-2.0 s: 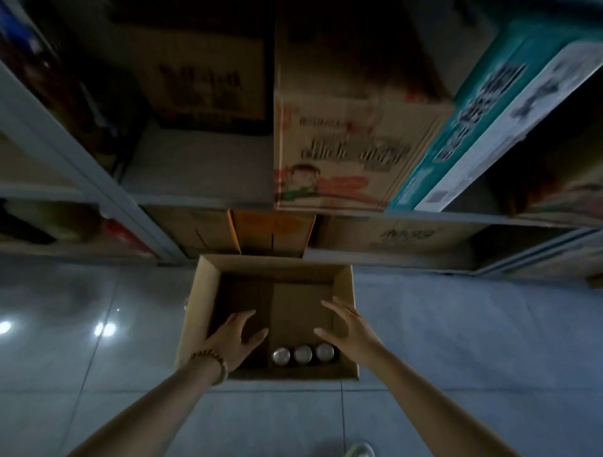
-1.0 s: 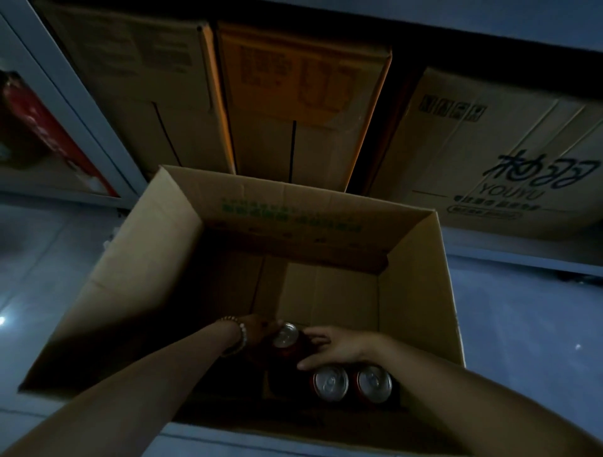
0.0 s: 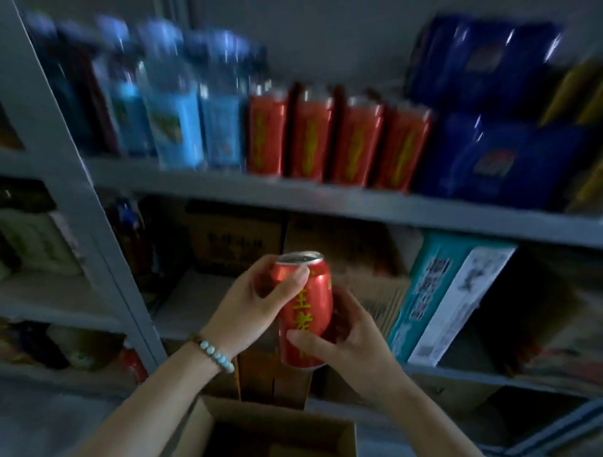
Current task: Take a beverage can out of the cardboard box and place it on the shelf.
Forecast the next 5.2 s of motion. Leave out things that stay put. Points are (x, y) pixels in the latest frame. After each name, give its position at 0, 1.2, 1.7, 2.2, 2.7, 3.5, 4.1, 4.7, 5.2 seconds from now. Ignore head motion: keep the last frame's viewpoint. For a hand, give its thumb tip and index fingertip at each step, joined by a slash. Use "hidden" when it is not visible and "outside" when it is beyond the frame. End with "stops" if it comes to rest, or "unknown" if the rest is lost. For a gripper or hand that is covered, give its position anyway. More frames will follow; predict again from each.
red beverage can: (303, 309) outside (275, 31) (278, 44) stops
red beverage can: outside outside outside outside outside outside outside (350, 358) outside
left hand: (303, 285)/(309, 264) (230, 31)/(224, 37) (230, 28)/(224, 37) (229, 25)/(227, 21) (256, 282)/(251, 257) outside outside (360, 411)/(324, 355) outside
right hand: (289, 343)/(307, 289) (257, 12)/(287, 15) (254, 40)/(284, 28) (267, 10)/outside (333, 277)/(325, 213) outside outside (380, 316)/(364, 307) outside

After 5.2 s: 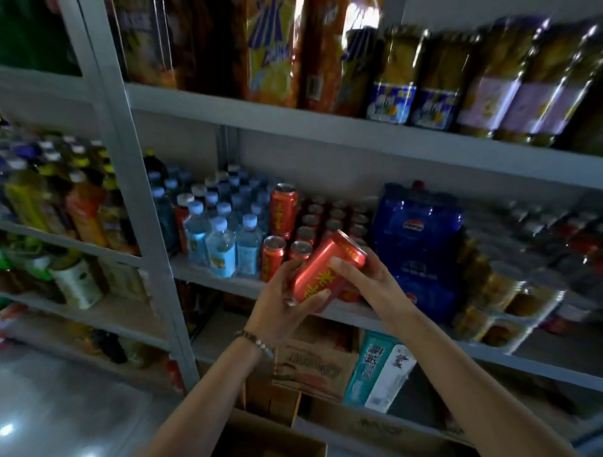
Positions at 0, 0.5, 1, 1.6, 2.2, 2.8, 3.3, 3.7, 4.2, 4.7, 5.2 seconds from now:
red beverage can: (327, 269) (332, 226) (306, 206) (308, 210) (309, 215) stops
red beverage can: outside outside outside outside outside outside outside outside (331, 362) (357, 241) (349, 217)
left hand: (331, 297)/(312, 262) (283, 224)/(273, 196) (287, 219)/(285, 186) (288, 215)/(286, 185) (287, 254)/(291, 240) outside/(263, 450) outside outside (329, 382)/(325, 348) (358, 260)/(350, 241) (314, 196)/(311, 167)
right hand: (335, 267)/(338, 245) (330, 227)/(349, 214) (301, 209)/(320, 194) (302, 209)/(316, 193) (326, 249)/(338, 226) outside outside outside (342, 358)/(350, 347) (356, 248)/(370, 230) (338, 220)/(362, 209)

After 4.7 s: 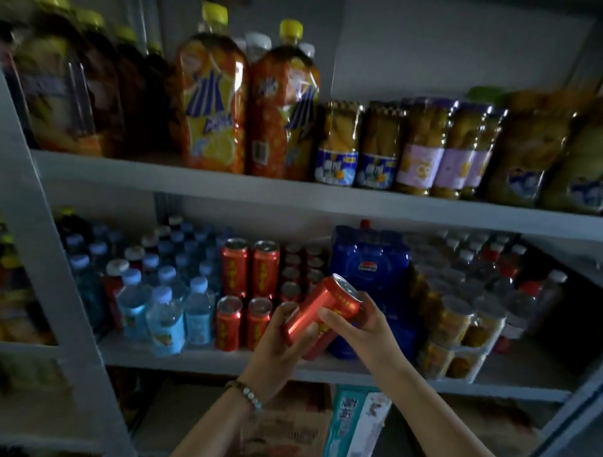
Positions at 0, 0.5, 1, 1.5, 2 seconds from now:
red beverage can: (322, 311) (307, 272) (290, 267) stops
left hand: (325, 329)/(313, 305) (268, 252)/(262, 221) (269, 256)/(265, 232) stops
right hand: (323, 319)/(331, 289) (296, 275)/(318, 259) (280, 269)/(300, 250) (281, 271)/(302, 248) (281, 270)/(296, 246)

